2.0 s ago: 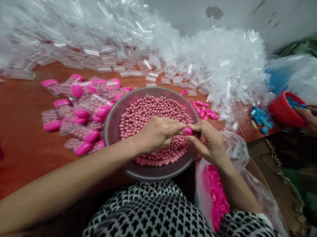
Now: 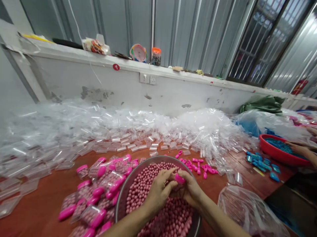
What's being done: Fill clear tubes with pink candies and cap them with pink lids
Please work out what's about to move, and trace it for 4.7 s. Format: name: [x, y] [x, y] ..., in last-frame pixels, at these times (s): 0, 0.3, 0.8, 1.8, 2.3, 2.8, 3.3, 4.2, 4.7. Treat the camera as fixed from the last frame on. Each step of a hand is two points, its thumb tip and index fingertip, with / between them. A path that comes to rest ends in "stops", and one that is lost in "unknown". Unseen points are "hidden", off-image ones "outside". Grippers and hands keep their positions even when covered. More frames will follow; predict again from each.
clear plastic tube: [176, 184] [172, 174] [127, 165] hidden hidden hidden hidden hidden hidden
pink flip lid: [179, 178] [174, 167] [130, 158] hidden hidden hidden hidden hidden hidden
clear plastic tube: hidden hidden hidden [171, 172] [183, 183] [181, 177] [178, 179] [169, 179] [169, 178]
pink flip lid: hidden hidden hidden hidden hidden [212, 173] [189, 182] [175, 179] [172, 171]
left hand: [175, 181]/[179, 169] [174, 172]/[177, 167] [128, 159]/[126, 156] [172, 174]/[173, 170] [182, 184]/[183, 188] [184, 177]/[183, 171] [181, 179]/[181, 174] [173, 182]/[178, 180] [172, 173]/[173, 172]
right hand: [177, 172]/[171, 179] [180, 137]/[174, 135] [177, 144]/[179, 137] [179, 185]/[179, 167] [212, 167]/[212, 165] [207, 166]/[207, 165] [183, 171]/[178, 164] [176, 183]/[169, 174] [173, 181]/[172, 162]

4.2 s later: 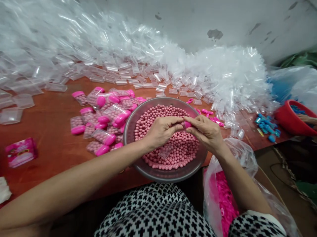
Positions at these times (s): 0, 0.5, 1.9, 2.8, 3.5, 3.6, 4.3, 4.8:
clear plastic tube: [180, 124] [180, 122] [120, 101] hidden hidden hidden hidden hidden
pink flip lid: [187, 124] [185, 116] [127, 96] hidden hidden hidden hidden hidden
clear plastic tube: [165, 153] [165, 153] [169, 151] [164, 138] [184, 131] [181, 129] [183, 126] [183, 127]
left hand: [185, 127]/[189, 126] [186, 118]/[185, 118] [129, 98]/[129, 89] [165, 136]/[165, 140] [191, 132]/[185, 130] [190, 131]/[185, 126] [188, 128]/[188, 124] [188, 131]/[188, 132]
right hand: [187, 129]/[181, 118] [186, 126]/[187, 106] [172, 156]/[166, 149] [203, 122]/[200, 111] [222, 121]/[220, 121] [221, 121]/[219, 120] [213, 128]/[207, 123] [211, 126]/[207, 120]

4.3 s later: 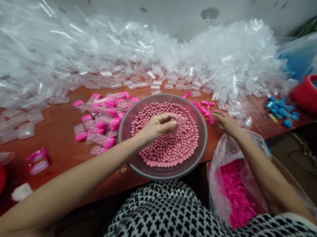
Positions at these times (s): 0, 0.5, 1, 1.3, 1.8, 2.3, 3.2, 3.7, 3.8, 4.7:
clear plastic tube: [177, 122] [178, 124] [175, 122] [176, 123] [176, 123] [175, 122] [173, 129] [167, 124] [168, 122] [171, 125]
pink flip lid: [212, 118] [213, 116] [195, 129] [189, 128] [188, 128] [182, 117] [181, 129] [175, 119] [176, 114] [178, 118]
left hand: [180, 123]/[181, 120] [181, 128]/[182, 128] [177, 125]/[180, 123] [177, 123]/[180, 121] [177, 123]/[180, 123] [179, 126]/[183, 124] [176, 131]/[183, 130] [176, 124]/[178, 127] [175, 120]/[178, 119] [173, 122]/[179, 122]
right hand: [215, 120]/[209, 115] [210, 118]/[205, 112] [192, 134]/[186, 128] [186, 133]/[180, 127] [185, 133]/[178, 126] [183, 123]/[178, 111] [184, 136]/[175, 120] [177, 123]/[168, 112] [182, 117]/[171, 106] [179, 114]/[174, 118]

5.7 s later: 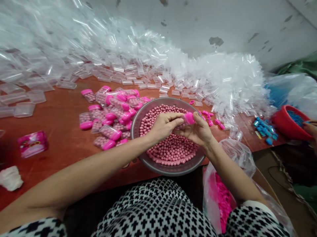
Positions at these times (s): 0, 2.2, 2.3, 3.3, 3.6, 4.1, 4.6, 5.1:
clear plastic tube: hidden [179, 125] [183, 123] [189, 121] [190, 121] [189, 123] [189, 125] [182, 125]
pink flip lid: hidden [187, 105] [188, 106] [196, 118] [197, 122] [200, 119] stops
left hand: [186, 121]/[191, 120] [176, 124]/[173, 128] [181, 124]/[179, 128] [192, 124]/[190, 123] [194, 123]/[193, 120] [189, 125]/[190, 123] [192, 127]/[192, 125] [185, 127]/[184, 128]
right hand: [191, 113]/[184, 118] [190, 98]/[192, 99] [188, 101]/[190, 99] [195, 123]/[191, 116] [198, 124]/[195, 118] [200, 123]/[197, 114] stops

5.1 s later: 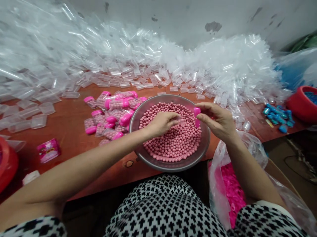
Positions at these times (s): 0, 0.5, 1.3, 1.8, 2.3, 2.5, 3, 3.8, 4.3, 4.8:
clear plastic tube: [179, 120] [187, 119] [182, 118] [180, 122] [181, 120] [183, 123] [182, 125] [122, 88] hidden hidden
pink flip lid: [197, 112] [204, 111] [188, 116] [186, 121] [185, 113] [187, 116] [187, 120] [131, 86] hidden hidden
clear plastic tube: hidden hidden hidden hidden hidden hidden hidden [172, 89] [172, 83] [166, 113]
left hand: [183, 122]/[182, 123] [190, 119]/[190, 117] [187, 122]/[188, 122] [185, 124]/[188, 126] [185, 118]/[185, 117] [186, 120]/[188, 119] [183, 122]/[188, 121] [135, 96]/[138, 94] [166, 87]/[166, 85] [168, 116]/[166, 119]
right hand: [196, 116]/[194, 107] [202, 116]/[201, 107] [188, 120]/[182, 112] [187, 125]/[180, 119] [202, 120]/[194, 113] [201, 108]/[189, 113] [185, 117]/[183, 120] [174, 91]/[172, 88] [172, 83]/[169, 83] [208, 96]/[207, 97]

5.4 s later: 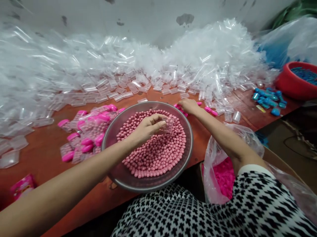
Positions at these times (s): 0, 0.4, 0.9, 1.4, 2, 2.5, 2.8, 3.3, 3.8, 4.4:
clear plastic tube: [167, 124] [160, 125] [168, 132] [158, 128] [157, 132] [155, 136] [151, 135] [153, 134] [152, 130] [150, 129]
pink flip lid: hidden hidden [185, 101] [178, 104] [156, 125] [156, 130] [152, 130] [155, 126] [154, 123] [152, 122]
left hand: [169, 123]/[169, 121] [160, 123]/[165, 120] [166, 134]/[166, 138] [161, 133]/[162, 130] [160, 136]/[164, 134] [159, 137]/[162, 141] [154, 136]/[158, 141] [159, 138]/[157, 143] [153, 130]/[155, 132] [151, 129]/[152, 130]
right hand: [181, 106]/[178, 105] [179, 109]/[180, 110] [185, 110]/[185, 106] [179, 115]/[178, 106] [163, 134]/[158, 132] [162, 137]/[160, 139] [155, 139]/[156, 137] [158, 135]/[148, 123] [153, 140]/[153, 113] [153, 133]/[156, 114]

